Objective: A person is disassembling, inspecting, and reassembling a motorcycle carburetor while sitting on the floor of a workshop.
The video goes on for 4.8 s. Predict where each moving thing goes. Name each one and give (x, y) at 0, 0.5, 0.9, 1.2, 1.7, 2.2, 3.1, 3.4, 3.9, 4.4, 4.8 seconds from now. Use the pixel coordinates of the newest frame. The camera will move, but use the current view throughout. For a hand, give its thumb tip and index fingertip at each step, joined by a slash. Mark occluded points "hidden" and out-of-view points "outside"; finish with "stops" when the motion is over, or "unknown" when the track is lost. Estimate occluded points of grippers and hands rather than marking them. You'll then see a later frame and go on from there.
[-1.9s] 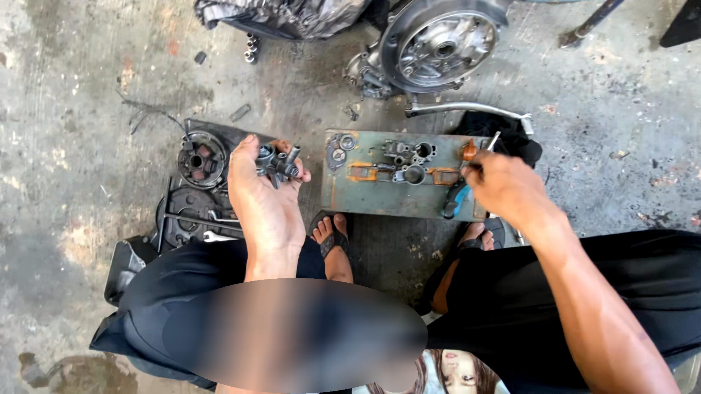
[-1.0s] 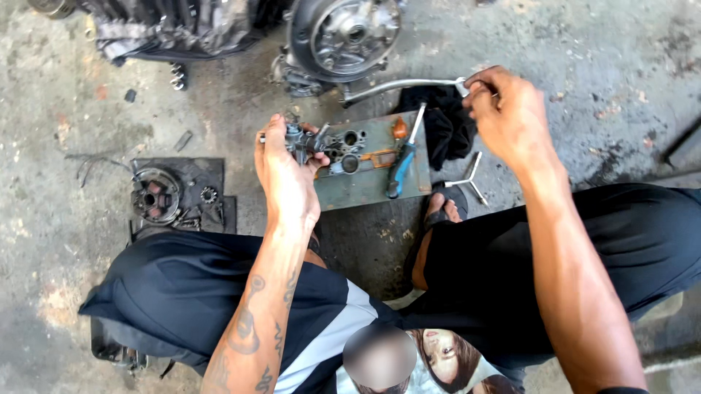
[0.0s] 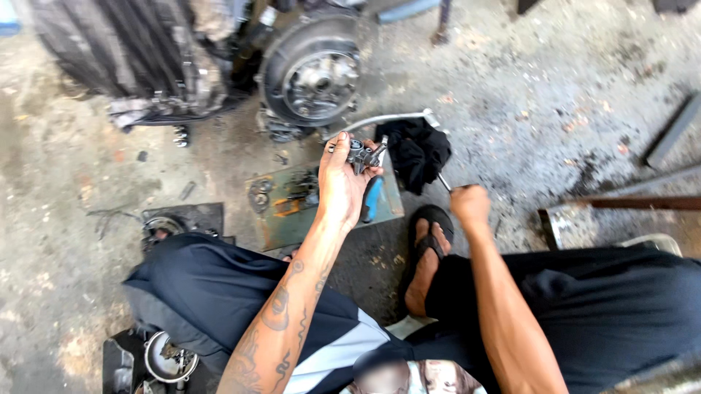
small grey metal carburetor cover: (360, 154) (274, 133) (192, 114) (220, 110) (224, 120) (231, 117) (284, 134) (283, 136) (239, 157) (228, 136) (233, 127)
chrome Y-shaped socket wrench: (453, 193) (445, 172) (279, 145) (313, 142) (326, 159) (313, 163) (441, 149) (434, 160) (386, 176) stops
left hand: (343, 134)/(351, 137) (238, 116)/(253, 119) (182, 80)/(182, 91) (237, 88)/(212, 96) (250, 94)/(223, 106) (254, 104)/(235, 107) (272, 111)/(275, 117) (263, 125)/(268, 124) (238, 146)/(226, 142) (248, 139)/(225, 124) (256, 129)/(227, 108)
right hand: (458, 190)/(459, 196) (456, 110)/(421, 122) (277, 128)/(269, 112) (301, 136)/(290, 126) (299, 143)/(298, 163) (290, 154)/(287, 143) (438, 154)/(438, 150) (428, 171)/(432, 162) (302, 139)/(292, 134) (260, 130)/(265, 140) (264, 110)/(268, 143)

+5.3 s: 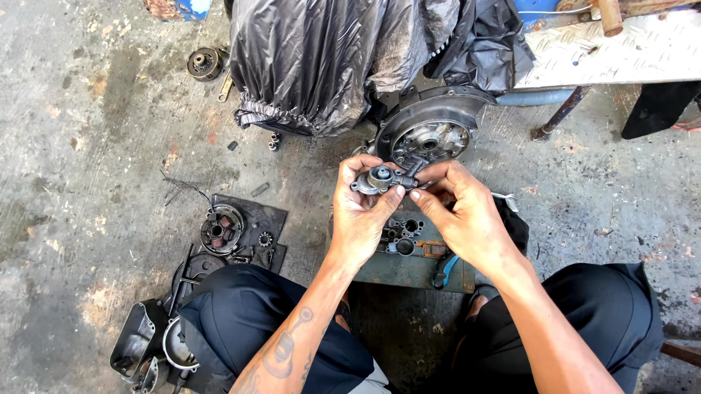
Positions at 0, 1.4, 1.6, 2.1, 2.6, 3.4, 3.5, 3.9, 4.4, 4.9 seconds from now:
small grey metal carburetor cover: (379, 180) (349, 198) (329, 214) (314, 228) (315, 229) (321, 222) (320, 221) (331, 222) (334, 225) (329, 223)
left hand: (401, 187)/(377, 163) (373, 202)/(349, 182) (349, 217)/(325, 199) (332, 232)/(310, 215) (334, 232)/(311, 216) (339, 224)/(318, 209) (337, 224)/(316, 209) (348, 225)/(329, 211) (352, 226)/(332, 214) (346, 223)/(328, 213)
right hand: (415, 193)/(416, 180) (391, 202)/(388, 195) (364, 216)/(362, 224) (347, 229)/(350, 226) (348, 226)/(349, 231) (352, 215)/(351, 228) (349, 222)/(350, 219) (358, 215)/(354, 234) (366, 214)/(365, 235) (363, 216)/(362, 220)

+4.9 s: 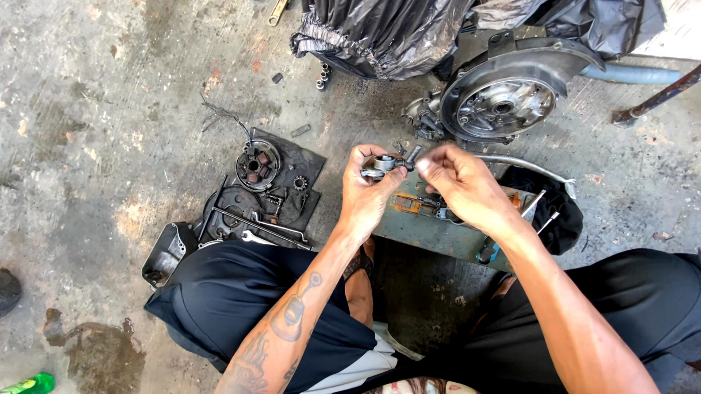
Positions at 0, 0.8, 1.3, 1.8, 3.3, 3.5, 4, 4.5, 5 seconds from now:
small grey metal carburetor cover: (382, 166) (381, 166) (363, 161) (370, 160) (375, 166) (378, 166) (376, 162) (388, 170) (460, 169)
left hand: (402, 169)/(383, 155) (400, 168)/(382, 156) (380, 160)/(361, 151) (385, 162)/(369, 151) (385, 157)/(376, 148) (388, 157)/(380, 148) (386, 156)/(376, 147) (386, 146)/(386, 149) (456, 136)/(467, 148)
right hand: (424, 164)/(420, 169) (422, 167)/(420, 161) (405, 191)/(405, 180) (399, 192)/(400, 187) (411, 189)/(412, 177) (412, 190)/(414, 179) (413, 193)/(406, 185) (433, 169)/(434, 153) (474, 182)/(487, 165)

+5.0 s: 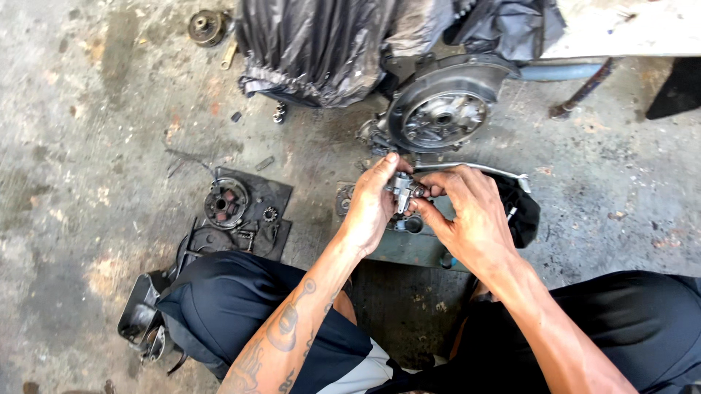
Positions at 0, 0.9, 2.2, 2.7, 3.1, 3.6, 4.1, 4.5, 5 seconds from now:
small grey metal carburetor cover: (402, 190) (397, 191) (339, 222) (346, 222) (350, 213) stops
blue and black screwdriver: (461, 248) (461, 248) (461, 248) (461, 248) (461, 248) (461, 248) (461, 248) (479, 237) (542, 227)
left hand: (395, 160)/(408, 169) (397, 166)/(402, 162) (352, 224)/(339, 221) (354, 228)/(341, 227) (356, 225)/(335, 219) (403, 237)/(400, 212) (402, 252)/(400, 228) (405, 243)/(403, 222) (417, 201)/(419, 177)
right hand: (416, 201)/(424, 184) (430, 187)/(436, 168) (369, 216)/(364, 204) (384, 187)/(384, 172) (420, 191)/(423, 178) (484, 221)/(487, 208) (502, 257)/(504, 241) (445, 263)/(460, 236) (520, 224)/(535, 208)

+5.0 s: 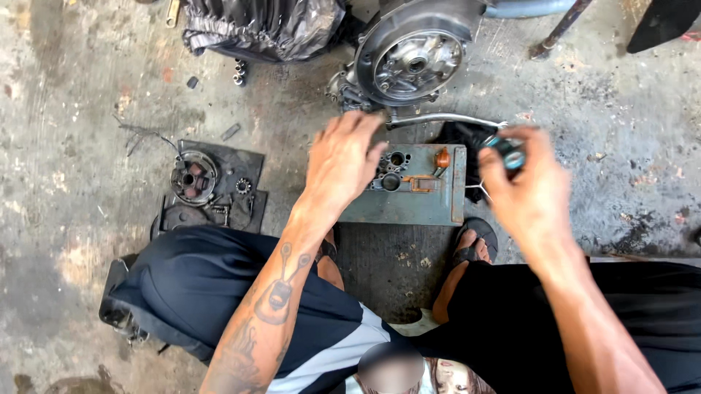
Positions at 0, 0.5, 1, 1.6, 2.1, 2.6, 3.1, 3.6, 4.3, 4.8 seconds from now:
blue and black screwdriver: (504, 153) (485, 125) (435, 132) (419, 142) (418, 142) (417, 143) (413, 146) (408, 141) (412, 141) (410, 132)
left hand: (381, 144)/(382, 119) (421, 162)/(436, 149) (399, 164)/(407, 150) (401, 164)/(407, 166) (402, 164)/(401, 170) (395, 162)/(399, 152) (388, 164)/(402, 162) (406, 174)/(409, 154) (402, 158)/(406, 126) (413, 155)/(409, 124)
right hand: (486, 157)/(501, 139) (481, 116)/(489, 115) (411, 136)/(445, 131) (404, 156)/(414, 121) (397, 149)/(426, 133) (399, 149)/(424, 132) (405, 166)/(405, 127) (396, 154)/(395, 114) (400, 157)/(397, 108) (402, 141)/(406, 110)

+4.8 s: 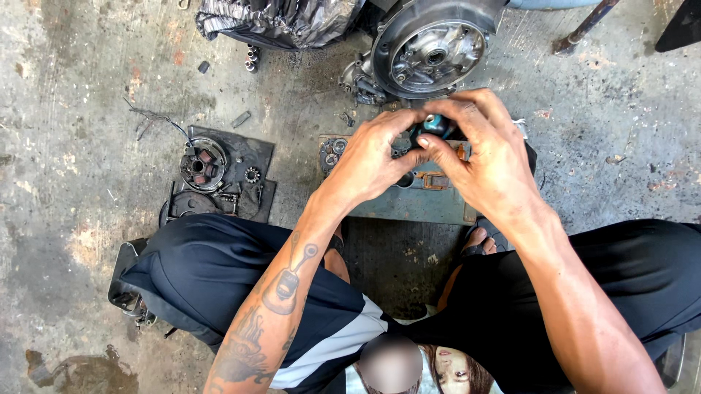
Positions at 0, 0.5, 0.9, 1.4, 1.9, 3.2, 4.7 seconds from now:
left hand: (433, 152)/(430, 119) (424, 153)/(437, 113) (419, 155)/(435, 119) (425, 158)/(423, 128) (423, 163)/(425, 125) (424, 160)/(422, 126) (420, 169)/(426, 127)
right hand: (423, 137)/(429, 105) (417, 144)/(436, 117) (416, 145)/(441, 116) (418, 143)/(426, 104) (421, 147)/(423, 114) (427, 144)/(424, 107) (439, 143)/(424, 107)

